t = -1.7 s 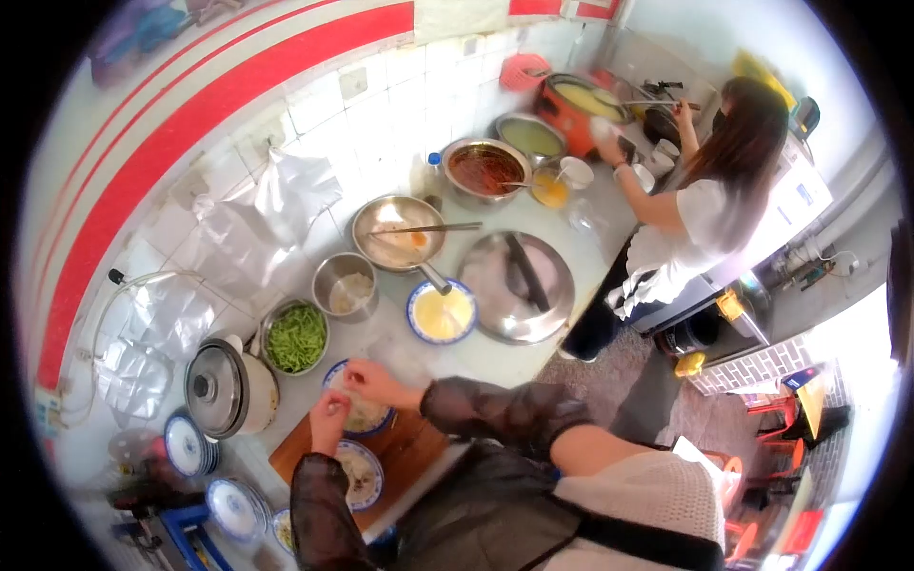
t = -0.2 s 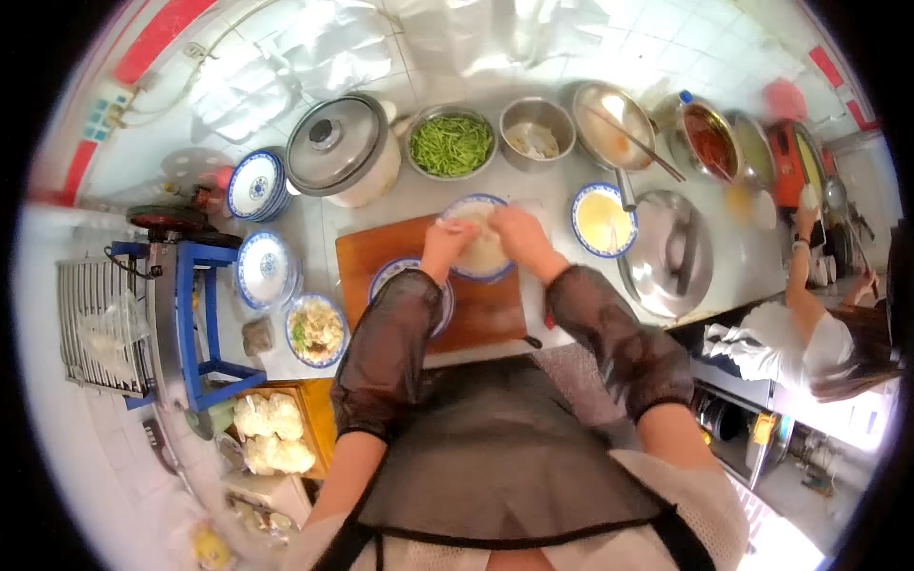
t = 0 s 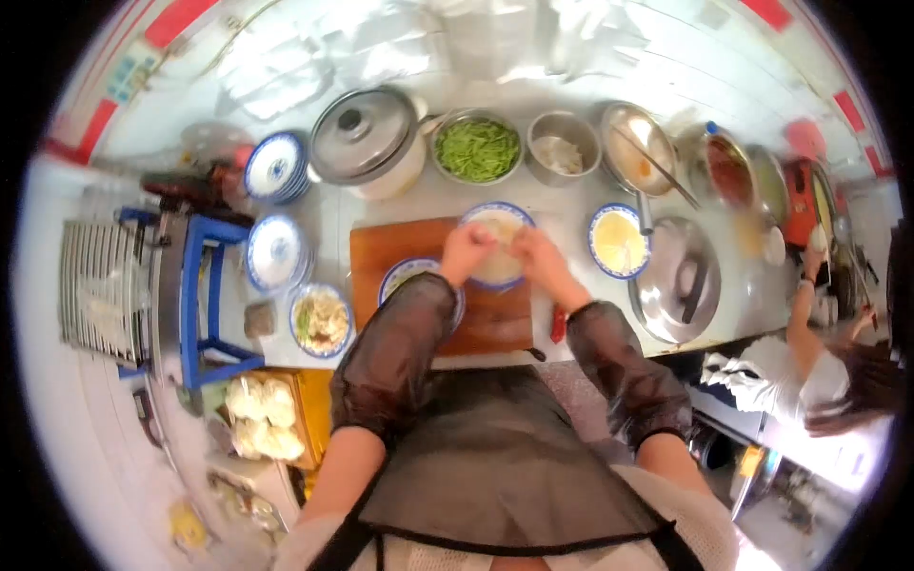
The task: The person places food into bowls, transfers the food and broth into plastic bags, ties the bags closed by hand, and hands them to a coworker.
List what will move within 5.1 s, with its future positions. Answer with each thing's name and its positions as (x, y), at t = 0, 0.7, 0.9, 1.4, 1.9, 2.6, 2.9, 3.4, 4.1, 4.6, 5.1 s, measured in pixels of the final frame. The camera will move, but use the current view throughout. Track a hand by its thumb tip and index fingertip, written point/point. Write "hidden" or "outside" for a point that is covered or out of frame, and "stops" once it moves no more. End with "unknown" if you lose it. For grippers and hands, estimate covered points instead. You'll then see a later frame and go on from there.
blue-and-white patterned bowl: (418, 293) (418, 293) (423, 299) (376, 239) stops
blue-and-white patterned bowl: (320, 320) (320, 320) (315, 322) (323, 347) (379, 339) (423, 311) stops
small clear bag of noodles and greens: (408, 280) (408, 280) (420, 302) (376, 240) stops
small clear bag of noodles, greens and sauce: (320, 320) (320, 320) (315, 322) (319, 349) (374, 342) (435, 325) (427, 332) (394, 338) (408, 338) (410, 324) (423, 332)
left hand: (492, 240)/(491, 239) (321, 353)/(314, 348) (324, 353)/(323, 341) (325, 377)/(320, 357) (363, 368)/(362, 343) (395, 328)/(396, 308) (382, 354)/(382, 357) (371, 334)/(367, 326) (397, 320)/(394, 315) (378, 329)/(380, 333) (406, 316)/(408, 308)
right hand: (512, 247)/(509, 236) (468, 273)/(466, 274) (443, 338)/(442, 343) (383, 304)/(384, 308) (442, 295)/(439, 301) (378, 345)/(374, 331) (433, 305)/(430, 295) (422, 309)/(412, 305) (402, 305)/(392, 295) (429, 292)/(430, 298) (407, 335)/(394, 322)

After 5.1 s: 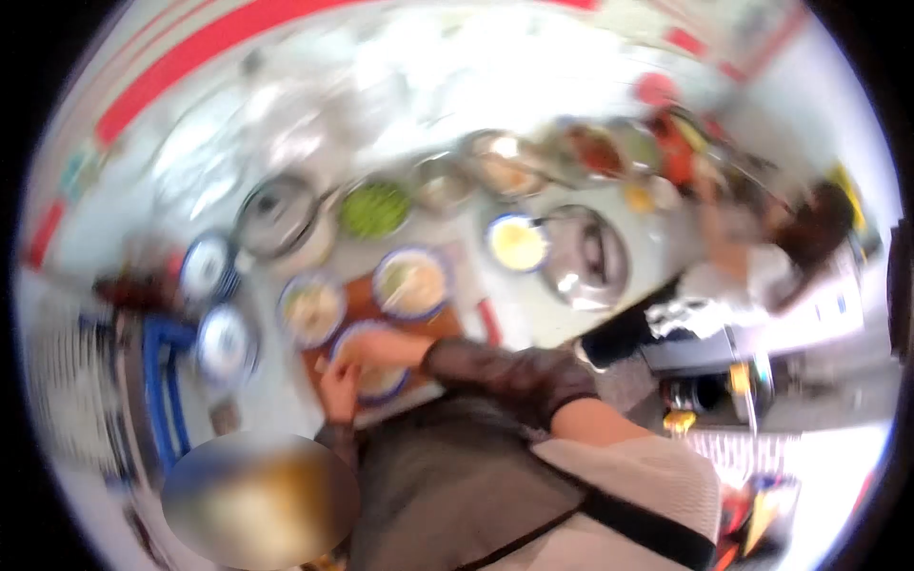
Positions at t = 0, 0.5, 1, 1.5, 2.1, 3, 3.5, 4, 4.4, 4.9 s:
blue-and-white patterned bowl: (371, 361) (371, 361) (371, 361) (371, 361) (371, 361) (371, 361) (366, 339) (513, 316) (506, 299) (506, 299)
small clear bag of noodles, greens and sauce: (374, 367) (372, 370) (367, 363) (367, 338) (367, 338) (367, 338) (365, 341) (513, 318) (504, 298) (504, 298)
clear plastic carrier bag: hidden hidden hidden (376, 93) (368, 328) (333, 422) (353, 409) (376, 378) (358, 358) (369, 354)
left hand: (355, 362)/(355, 357) (349, 369)/(351, 359) (349, 388)/(351, 382) (332, 375)/(324, 376) (358, 326)/(375, 312) (315, 425)/(279, 401) (330, 428)/(332, 418) (347, 390)/(351, 379) (350, 381)/(352, 375) (360, 371)/(363, 373)
right hand: (361, 371)/(347, 364) (354, 365)/(345, 359) (380, 290)/(378, 286) (392, 105)/(384, 102) (403, 306)/(407, 308) (331, 387)/(340, 386) (386, 337)/(392, 331) (532, 329)/(533, 324) (494, 332)/(496, 325) (441, 323)/(442, 313)

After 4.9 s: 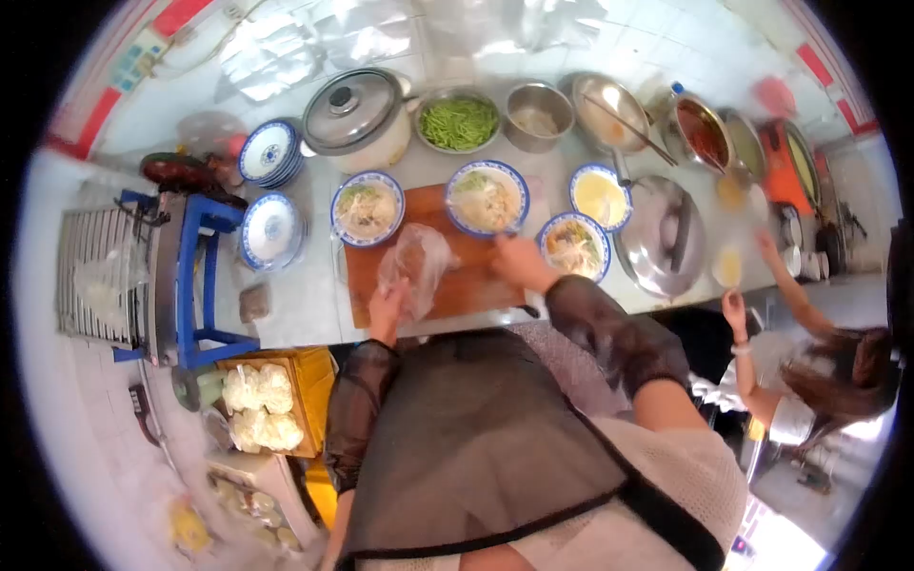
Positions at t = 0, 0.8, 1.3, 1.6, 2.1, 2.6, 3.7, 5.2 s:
blue-and-white patterned bowl: (486, 198) (486, 198) (486, 198) (486, 198) (486, 198) (486, 198) (498, 200) (263, 150)
blue-and-white patterned bowl: (573, 248) (573, 248) (573, 248) (573, 248) (573, 248) (573, 248) (573, 248) (267, 157)
small clear bag of noodles and greens: (486, 200) (477, 202) (444, 288) (434, 268) (427, 259) (427, 259) (427, 259) hidden
small clear bag of noodles, greens and sauce: (573, 250) (573, 250) (573, 250) (573, 250) (542, 255) (393, 282) stops
clear plastic carrier bag: (414, 268) (431, 287) (435, 288) (430, 271) (430, 269) (408, 278) (397, 277) (367, 280)
left hand: (401, 283)/(403, 285) (390, 287)/(392, 278) (404, 281)/(415, 291) (400, 276)/(402, 282) (395, 292)/(389, 293) (369, 302)/(368, 295) (341, 293)/(344, 291) (329, 294)/(335, 293)
right hand: (499, 256)/(502, 246) (479, 200)/(470, 182) (456, 281)/(459, 268) (466, 269)/(460, 254) (551, 246)/(558, 243) (451, 259)/(464, 251) (483, 243)/(479, 218) (277, 169)/(279, 154)

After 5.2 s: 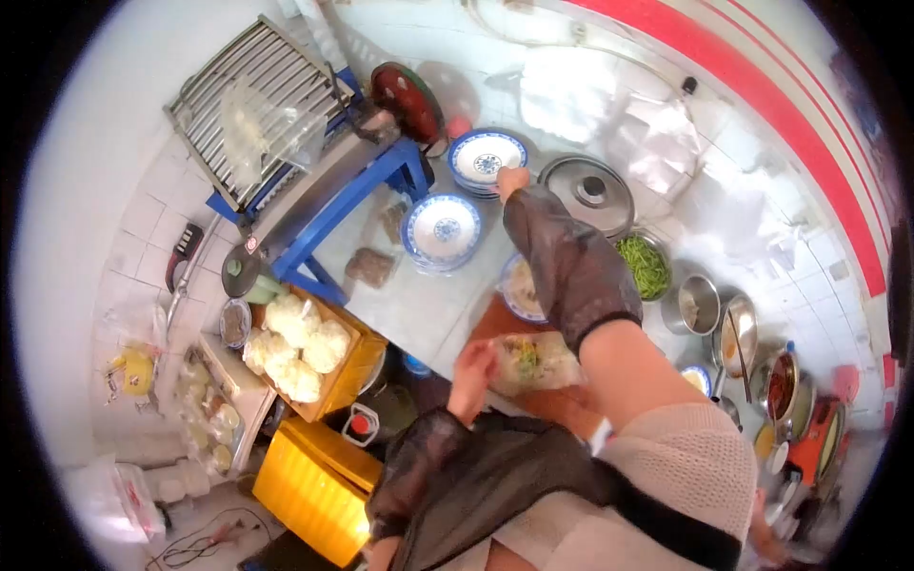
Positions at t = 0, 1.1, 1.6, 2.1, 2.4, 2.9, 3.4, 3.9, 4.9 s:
blue-and-white patterned bowl: (526, 288) (526, 288) (524, 284) (487, 150) stops
small clear bag of noodles and greens: (527, 288) (551, 365) hidden hidden hidden hidden hidden hidden hidden
clear plastic carrier bag: (533, 363) (540, 366) (550, 381) (562, 378) (542, 375) stops
bunch of small tied broth bags: hidden hidden hidden hidden hidden (192, 385) (193, 394) (192, 401) (232, 437)
left hand: (490, 346)/(493, 347) (507, 363)/(513, 343) (527, 370)/(534, 359) (514, 366)/(512, 358) (416, 401)/(417, 390) (307, 468)/(308, 461) (285, 459)/(286, 452) (289, 463)/(290, 457) (201, 433)/(208, 409)
right hand: (490, 187)/(500, 175) (583, 379)/(584, 365) (553, 292)/(554, 282) (503, 174)/(494, 180) (301, 388)/(302, 386) (188, 374)/(185, 371) (191, 390)/(186, 387) (188, 403)/(180, 398) (219, 428)/(212, 423)

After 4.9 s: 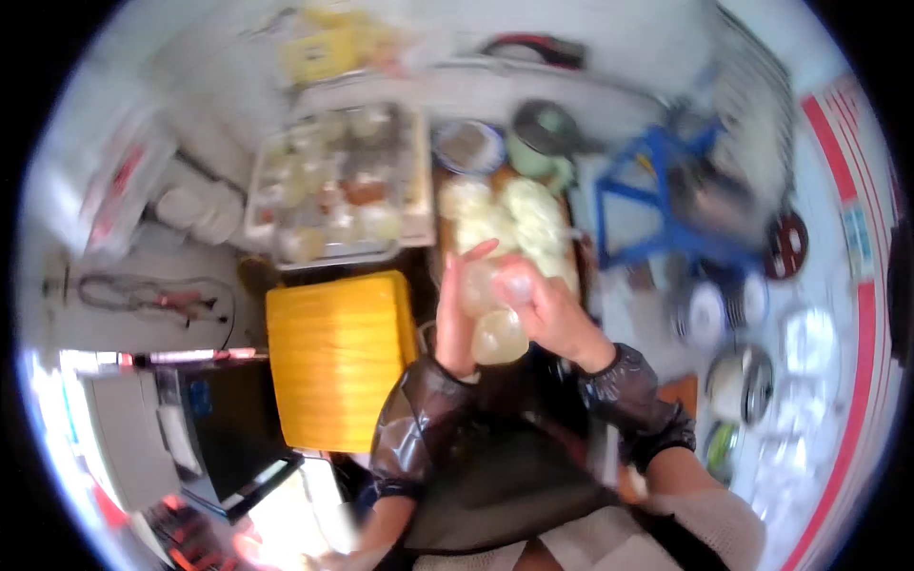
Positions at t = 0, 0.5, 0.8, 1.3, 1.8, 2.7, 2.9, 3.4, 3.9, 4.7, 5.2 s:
clear plastic carrier bag: (652, 458) (652, 458) (654, 460) (653, 458) (659, 456) (663, 461) (660, 460) (677, 469) (665, 460) (670, 460) (683, 467)
bunch of small tied broth bags: (496, 314) (693, 509) (669, 484) hidden hidden hidden hidden hidden hidden hidden hidden
left hand: (448, 258)/(493, 242) (688, 469)/(689, 452) (696, 460)/(693, 460) (686, 463)/(683, 465) (710, 448)/(705, 452) (703, 453)/(699, 454) (706, 457)/(702, 457) (712, 456)/(708, 457) (704, 460)/(701, 460) (700, 457)/(697, 455) (704, 457)/(706, 451)
right hand: (509, 294)/(500, 274) (706, 509)/(716, 501) (694, 475)/(691, 469) (686, 452)/(688, 452) (671, 450)/(680, 445) (684, 481)/(688, 475) (668, 472)/(680, 465) (714, 490)/(709, 485) (653, 471)/(652, 471) (666, 460)/(663, 461) (705, 490)/(704, 486)

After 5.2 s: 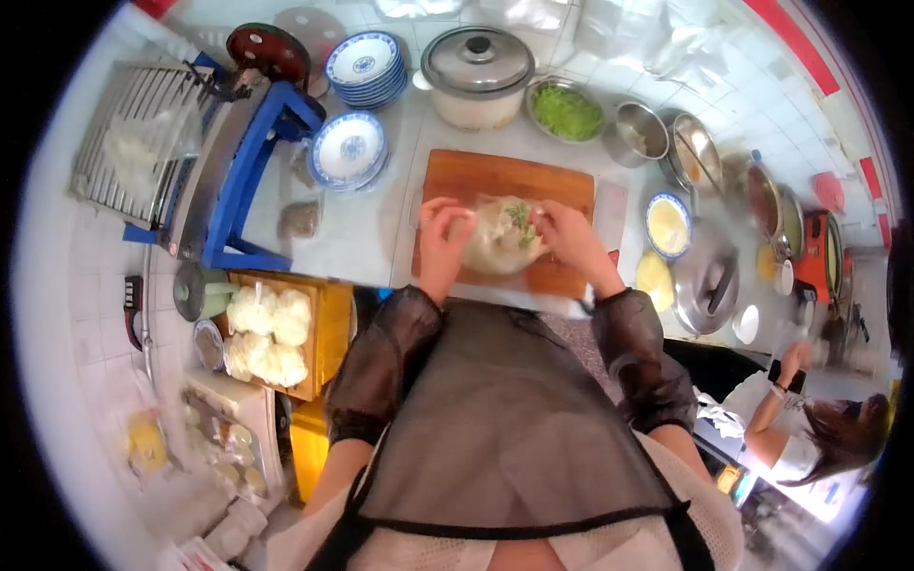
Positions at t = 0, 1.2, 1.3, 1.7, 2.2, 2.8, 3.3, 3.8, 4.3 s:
clear plastic carrier bag: hidden hidden hidden hidden hidden hidden (637, 26) (562, 180) (494, 216)
left hand: (468, 223)/(463, 215) (509, 214)/(514, 211) (504, 215)/(508, 209) (498, 212)/(500, 212) (506, 225)/(503, 225) (496, 237)/(502, 232) (580, 149)/(583, 147) (540, 175)/(540, 171) (448, 239)/(451, 231)
right hand: (539, 220)/(537, 217) (519, 211)/(509, 201) (522, 211)/(517, 206) (533, 214)/(536, 212) (532, 235)/(523, 222) (516, 225)/(515, 216) (638, 73)/(633, 66) (603, 172)/(605, 179) (538, 185)/(542, 190)

